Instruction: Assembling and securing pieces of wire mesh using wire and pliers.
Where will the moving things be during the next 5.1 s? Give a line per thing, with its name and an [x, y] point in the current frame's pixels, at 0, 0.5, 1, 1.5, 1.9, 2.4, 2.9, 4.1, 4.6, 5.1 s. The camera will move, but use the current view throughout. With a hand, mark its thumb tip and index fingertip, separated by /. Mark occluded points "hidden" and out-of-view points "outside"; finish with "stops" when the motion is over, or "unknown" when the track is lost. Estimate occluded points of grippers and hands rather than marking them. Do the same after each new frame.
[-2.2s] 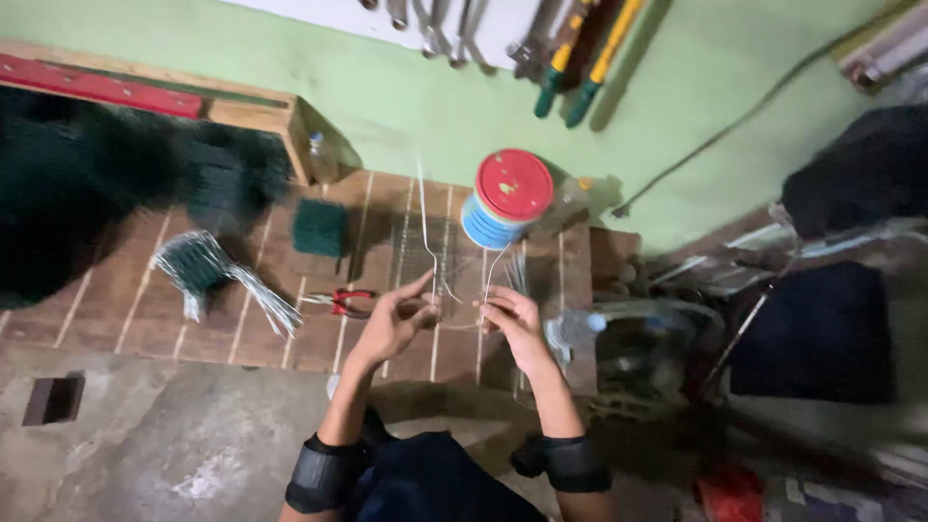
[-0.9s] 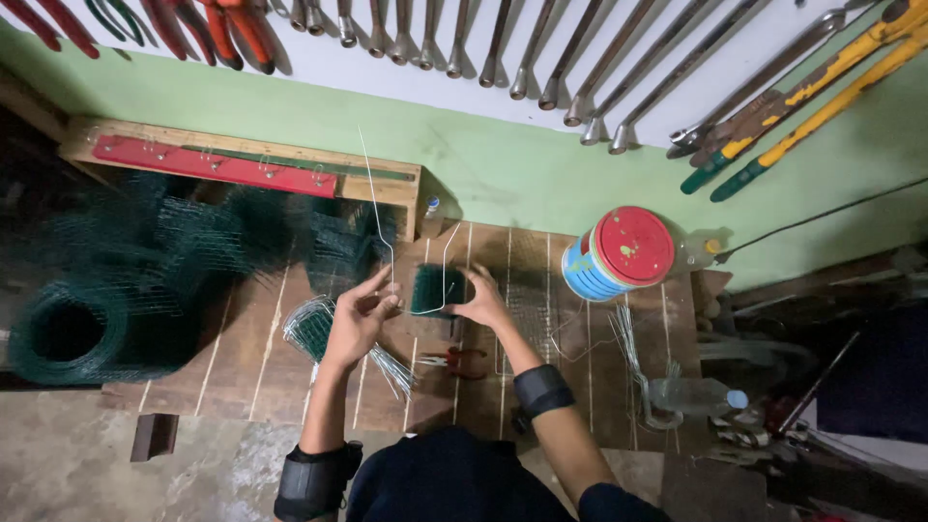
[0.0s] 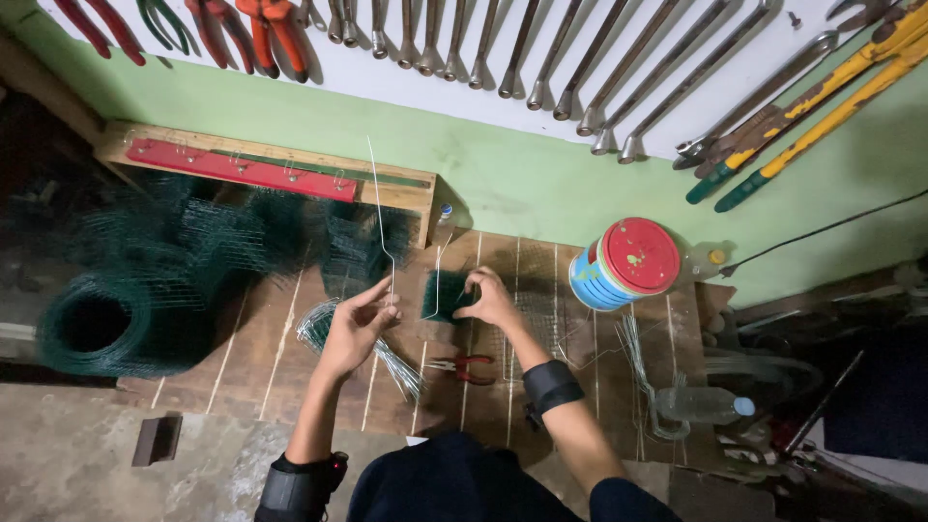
bent silver wire frame: [415, 281] [415, 281] [423, 280] [442, 280] [474, 280] [482, 283] [498, 284] [489, 286] stops
green wire mesh square: hidden [450, 290] [462, 286] [550, 242] [493, 277] [494, 284] [508, 285] [498, 287] [502, 287] [497, 279]
left hand: [393, 310]/[390, 279] [396, 312]/[392, 280] [405, 310]/[401, 278] [418, 297]/[414, 268] [449, 299]/[446, 268] [458, 301]/[454, 266] [472, 306]/[472, 276] [485, 305]/[453, 260] [483, 305]/[472, 267] [471, 294]/[464, 268]
right hand: [456, 314]/[471, 292] [462, 301]/[481, 280] [470, 289]/[489, 255] [557, 266]/[568, 259] [502, 299]/[503, 297] [502, 302]/[507, 293] [527, 307]/[536, 299] [503, 314]/[521, 295] [538, 290]/[533, 281] [532, 288]/[528, 286]

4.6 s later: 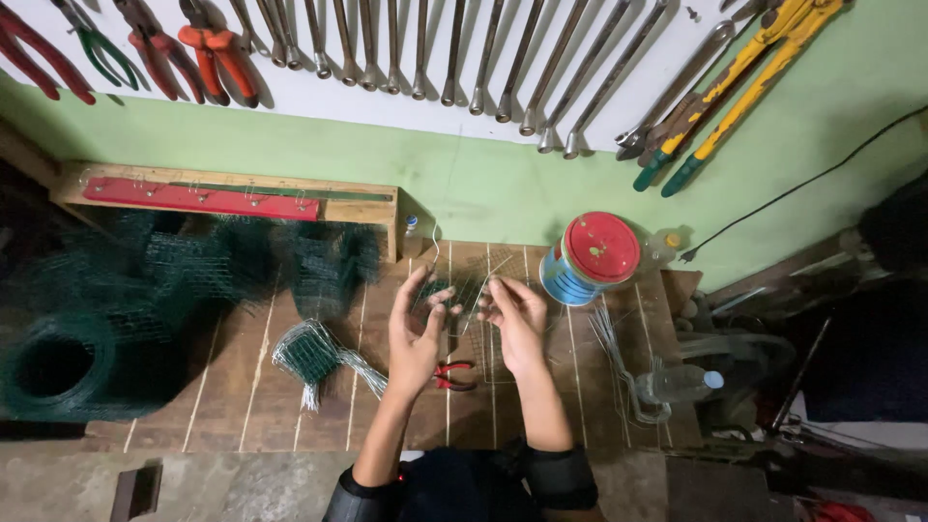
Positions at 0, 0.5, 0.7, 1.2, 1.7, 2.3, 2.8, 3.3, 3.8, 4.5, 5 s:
bent silver wire frame: [455, 294] [450, 293] [448, 293] [444, 292] [438, 298] [433, 300] [435, 300] [453, 300] [469, 297] [491, 293] [489, 291]
green wire mesh square: [458, 287] [453, 280] [449, 277] [447, 278] [444, 280] [456, 266] [467, 265] [491, 278] [533, 283] [499, 284] [492, 288]
left hand: [440, 306]/[426, 270] [427, 296]/[418, 271] [419, 294]/[416, 273] [441, 308]/[395, 270] [408, 299]/[393, 261] [394, 294]/[385, 264] [397, 292]/[387, 265] [416, 291]/[409, 269] [434, 288]/[431, 265] [460, 279]/[454, 252] [487, 296]/[419, 256]
right hand: [495, 287]/[490, 279] [490, 285]/[486, 284] [484, 287]/[481, 283] [483, 289]/[479, 284] [488, 285]/[483, 283] [494, 283]/[487, 283] [501, 286]/[490, 286] [526, 289]/[520, 283] [570, 281]/[566, 276] [526, 287]/[527, 288] [521, 292]/[520, 288]

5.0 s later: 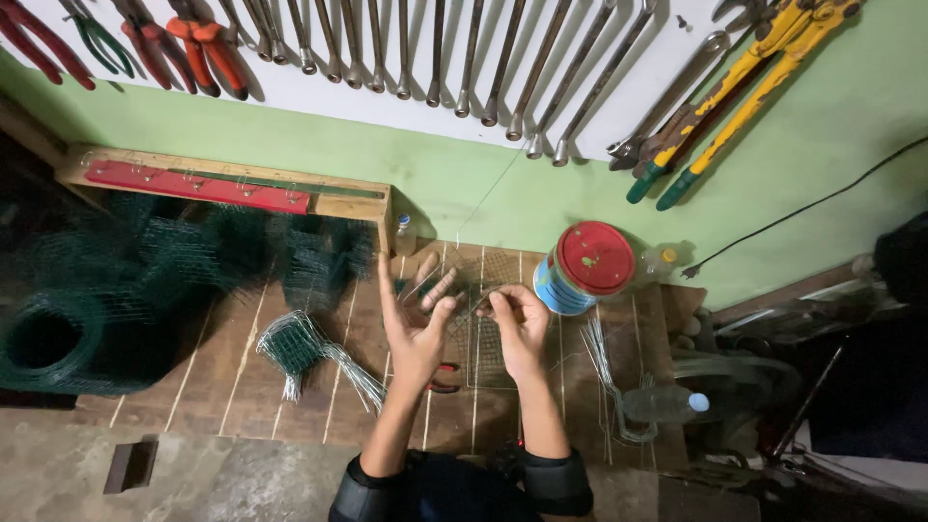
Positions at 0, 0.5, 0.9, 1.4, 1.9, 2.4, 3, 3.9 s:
bent silver wire frame: [458, 294] [461, 291] [462, 294] [451, 291] [432, 282] [423, 278] [415, 284] [410, 284]
green wire mesh square: [461, 291] [461, 288] [462, 291] [451, 288] [429, 284] [420, 281] [412, 288] [405, 288]
left hand: [450, 300]/[385, 255] [470, 319]/[431, 263] [472, 324]/[449, 274] [461, 323]/[428, 272] [434, 310]/[408, 264] [425, 311]/[399, 261] [414, 321]/[394, 266] [408, 324]/[390, 266]
right hand: [495, 297]/[494, 293] [496, 297]/[496, 295] [495, 296]/[498, 292] [490, 301]/[488, 290] [475, 296]/[468, 282] [465, 291]/[459, 276] [452, 300]/[451, 290] [445, 307]/[434, 295]

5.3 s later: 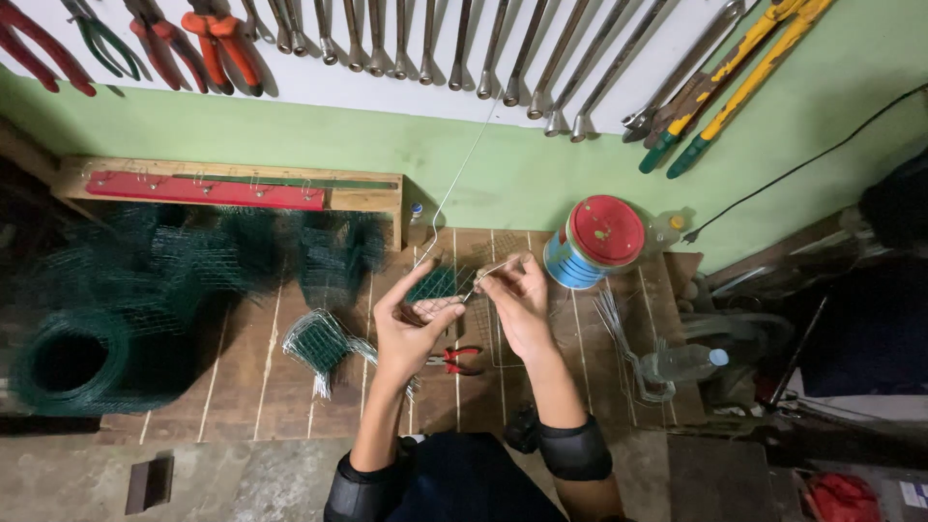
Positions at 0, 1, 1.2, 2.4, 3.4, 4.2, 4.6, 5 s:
right hand: [487, 281]/[506, 265] [495, 285]/[503, 269] [494, 291]/[503, 265] [495, 298]/[490, 285] [497, 295]/[491, 288] [492, 290]/[523, 260] [491, 287]/[519, 264] [493, 289]/[522, 277]

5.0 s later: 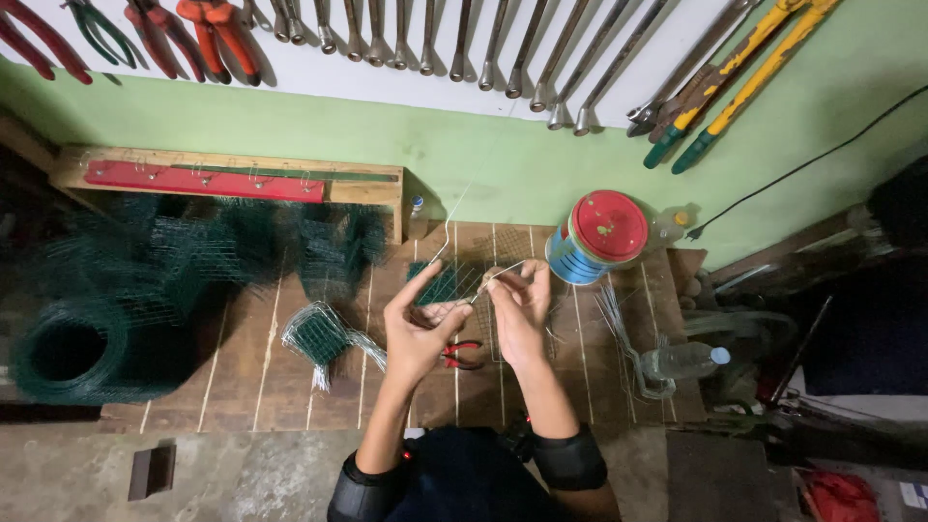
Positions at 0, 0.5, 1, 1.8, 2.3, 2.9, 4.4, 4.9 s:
bent silver wire frame: [458, 271] [460, 271] [470, 275] [480, 265] [497, 266] [510, 269] [505, 273] [488, 271]
green wire mesh square: [455, 276] [458, 275] [467, 278] [478, 270] [496, 268] [509, 272] [504, 277] [487, 275]
left hand: [466, 310]/[441, 263] [466, 313]/[443, 266] [465, 304]/[462, 271] [483, 304]/[453, 252] [496, 310]/[471, 252] [505, 314]/[485, 251] [500, 318]/[481, 262] [491, 310]/[463, 260]
right hand: [492, 285]/[521, 273] [494, 284]/[519, 261] [496, 282]/[515, 273] [517, 281]/[520, 264] [527, 290]/[526, 280] [540, 298]/[537, 284] [541, 290]/[535, 285] [535, 283]/[574, 263]

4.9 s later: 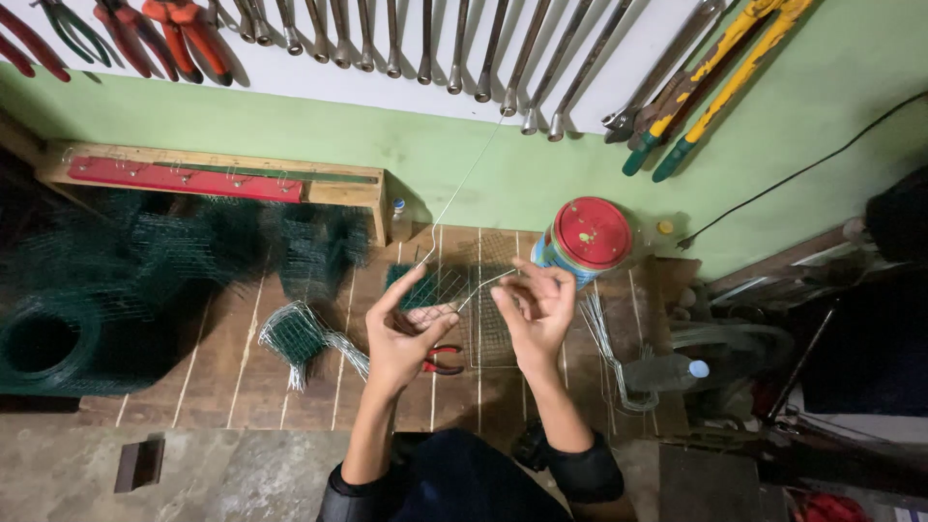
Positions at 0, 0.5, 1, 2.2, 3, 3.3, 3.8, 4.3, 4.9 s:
bent silver wire frame: [450, 278] [446, 277] [410, 240] [448, 163] [426, 154] [413, 154] [409, 155] [419, 156] [439, 173]
green wire mesh square: [448, 283] [445, 281] [407, 246] [438, 164] [414, 155] [401, 154] [398, 157] [409, 158] [438, 172]
left hand: [451, 318]/[424, 267] [450, 317]/[427, 271] [422, 269]/[391, 222] [459, 195]/[426, 135] [440, 187]/[398, 127] [427, 182]/[385, 127] [426, 186]/[381, 133] [436, 190]/[391, 134] [450, 199]/[418, 142]
right hand: [497, 291]/[536, 272] [478, 293]/[504, 268] [461, 270]/[470, 239] [504, 161]/[475, 149] [479, 152]/[453, 137] [461, 150]/[438, 137] [472, 155]/[449, 147] [473, 152]/[454, 148] [505, 160]/[474, 159]

